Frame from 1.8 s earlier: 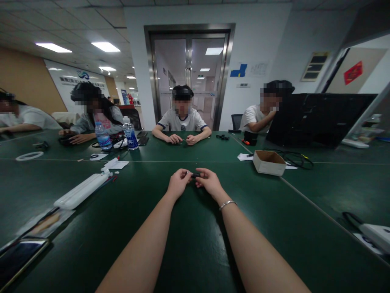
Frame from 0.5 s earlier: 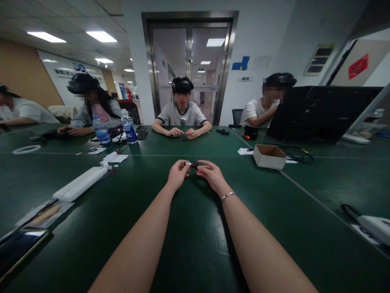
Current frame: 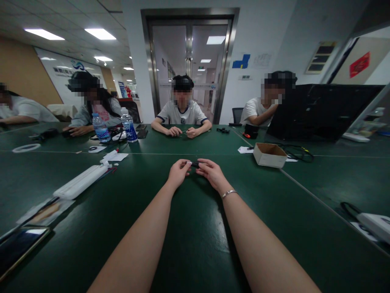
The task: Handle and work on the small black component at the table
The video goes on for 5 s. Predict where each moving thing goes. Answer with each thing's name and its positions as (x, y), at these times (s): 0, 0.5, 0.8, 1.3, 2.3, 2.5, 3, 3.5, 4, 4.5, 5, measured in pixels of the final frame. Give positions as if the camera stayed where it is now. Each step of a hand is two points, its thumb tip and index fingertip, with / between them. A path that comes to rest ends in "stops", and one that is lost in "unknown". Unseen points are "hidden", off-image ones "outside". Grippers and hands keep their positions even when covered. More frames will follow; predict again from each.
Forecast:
left hand: (191, 163)/(191, 163) (192, 163)/(190, 166) (191, 162)/(189, 169) (189, 160)/(186, 173) (189, 163)/(191, 160) (188, 163)/(190, 160) (188, 163)/(189, 160) (188, 164)/(191, 162) (187, 165)/(191, 162) (186, 165)/(188, 163) (186, 164)/(188, 163)

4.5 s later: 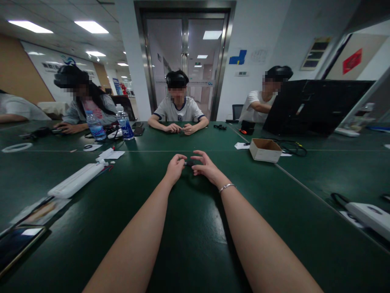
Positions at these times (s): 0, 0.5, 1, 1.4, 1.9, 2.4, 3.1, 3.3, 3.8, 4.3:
right hand: (190, 165)/(193, 154) (190, 165)/(192, 155) (190, 164)/(190, 157) (190, 163)/(191, 154) (190, 163)/(191, 157) (191, 162)/(192, 157) (190, 160)/(190, 159) (190, 162)/(191, 157) (191, 161)/(190, 160) (189, 171)/(188, 162)

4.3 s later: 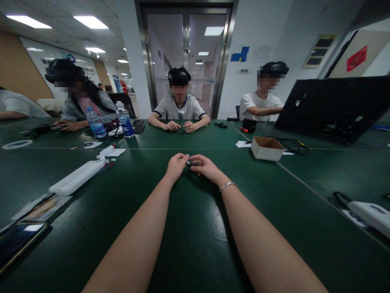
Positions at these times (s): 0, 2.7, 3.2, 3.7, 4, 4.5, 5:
left hand: (191, 155)/(187, 161) (190, 163)/(190, 164) (190, 163)/(191, 165) (189, 160)/(189, 161) (189, 161)/(189, 159) (185, 155)/(187, 158) (187, 155)/(184, 155)

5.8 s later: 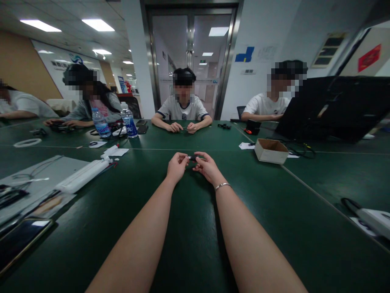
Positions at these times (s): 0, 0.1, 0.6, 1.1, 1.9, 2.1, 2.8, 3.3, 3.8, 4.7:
left hand: (188, 158)/(187, 156) (188, 157)/(187, 157) (187, 158)/(187, 159) (188, 157)/(187, 159) (187, 154)/(185, 164) (186, 153)/(185, 165) (189, 154)/(187, 162) (189, 154)/(189, 155) stops

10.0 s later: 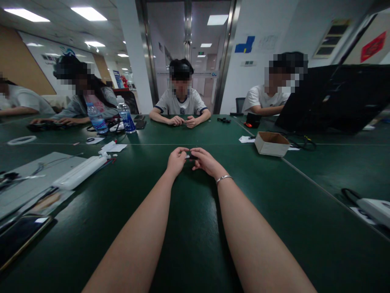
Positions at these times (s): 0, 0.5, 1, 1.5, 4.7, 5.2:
left hand: (186, 153)/(188, 151) (185, 152)/(188, 151) (186, 153)/(188, 151) (185, 146)/(189, 151) (144, 186)/(144, 170) (190, 158)/(190, 157)
right hand: (190, 154)/(191, 151) (192, 152)/(192, 151) (191, 155)/(191, 151) (191, 153)/(192, 152) (189, 164)/(190, 160) (191, 165)/(190, 159)

